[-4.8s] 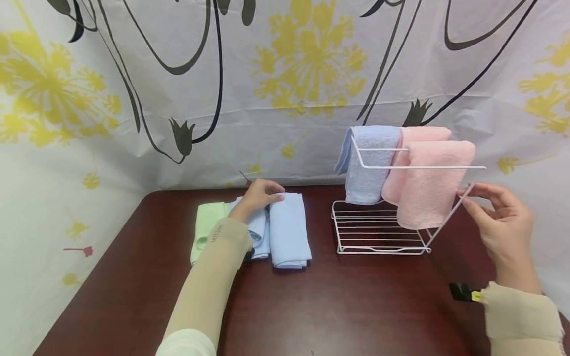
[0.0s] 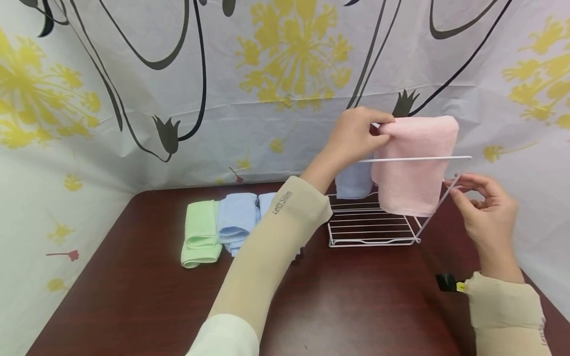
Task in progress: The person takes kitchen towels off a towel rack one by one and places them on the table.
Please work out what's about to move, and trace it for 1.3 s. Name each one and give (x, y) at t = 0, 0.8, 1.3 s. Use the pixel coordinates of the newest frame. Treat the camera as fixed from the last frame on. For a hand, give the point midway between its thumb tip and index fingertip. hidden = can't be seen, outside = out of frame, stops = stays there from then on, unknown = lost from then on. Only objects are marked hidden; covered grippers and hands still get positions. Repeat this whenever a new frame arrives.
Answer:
pink towel: hidden (396, 159) (382, 151)

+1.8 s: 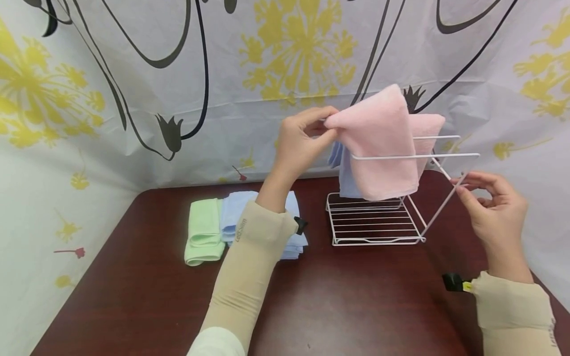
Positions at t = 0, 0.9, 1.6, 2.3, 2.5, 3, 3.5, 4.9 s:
pink towel: hidden (346, 114) (310, 122) (242, 192) (231, 205) (206, 230) (192, 261) (199, 289)

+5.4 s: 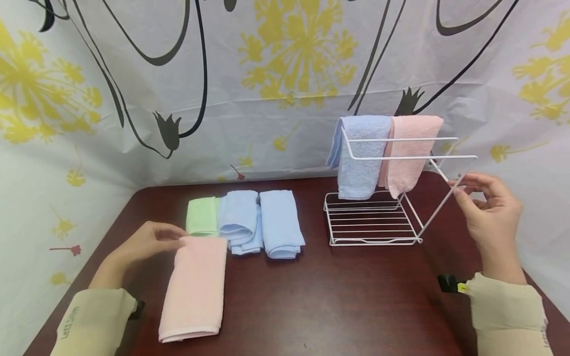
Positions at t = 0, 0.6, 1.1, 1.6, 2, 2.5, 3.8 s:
left hand: (191, 240) (200, 209) (235, 181) (274, 167) (300, 146) (339, 126) (358, 123)

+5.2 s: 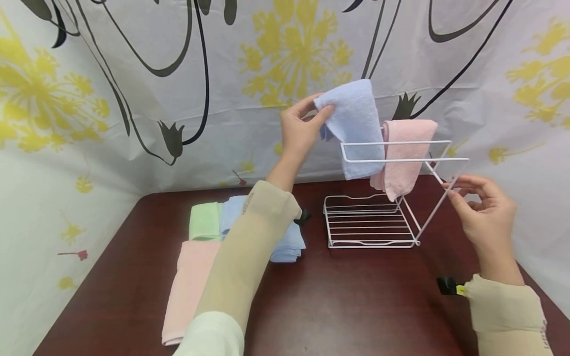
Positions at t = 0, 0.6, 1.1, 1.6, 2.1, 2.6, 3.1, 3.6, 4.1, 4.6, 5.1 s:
blue towel: (355, 127) (334, 111) (312, 110) (289, 118) (266, 155) (252, 182) (246, 216) (239, 253) (238, 289) (240, 278) (241, 282)
left hand: (335, 100) (304, 98) (280, 103) (258, 107) (244, 119) (230, 146) (230, 179) (222, 213) (228, 237) (232, 231) (234, 236)

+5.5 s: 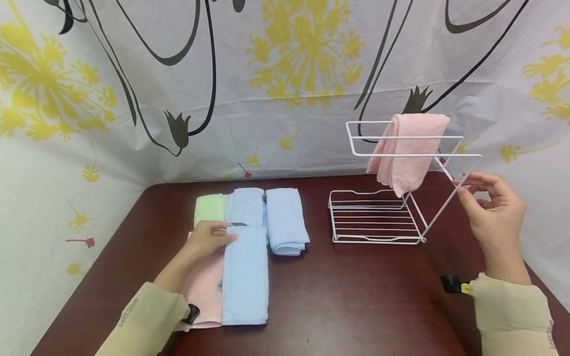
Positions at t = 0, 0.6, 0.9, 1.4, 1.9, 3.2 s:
left hand: (239, 232) (235, 228) (228, 217) (241, 190) (276, 160) (368, 113)

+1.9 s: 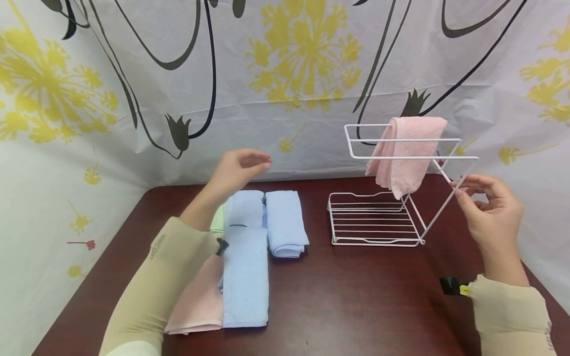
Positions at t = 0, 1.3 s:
left hand: (275, 163) (366, 115)

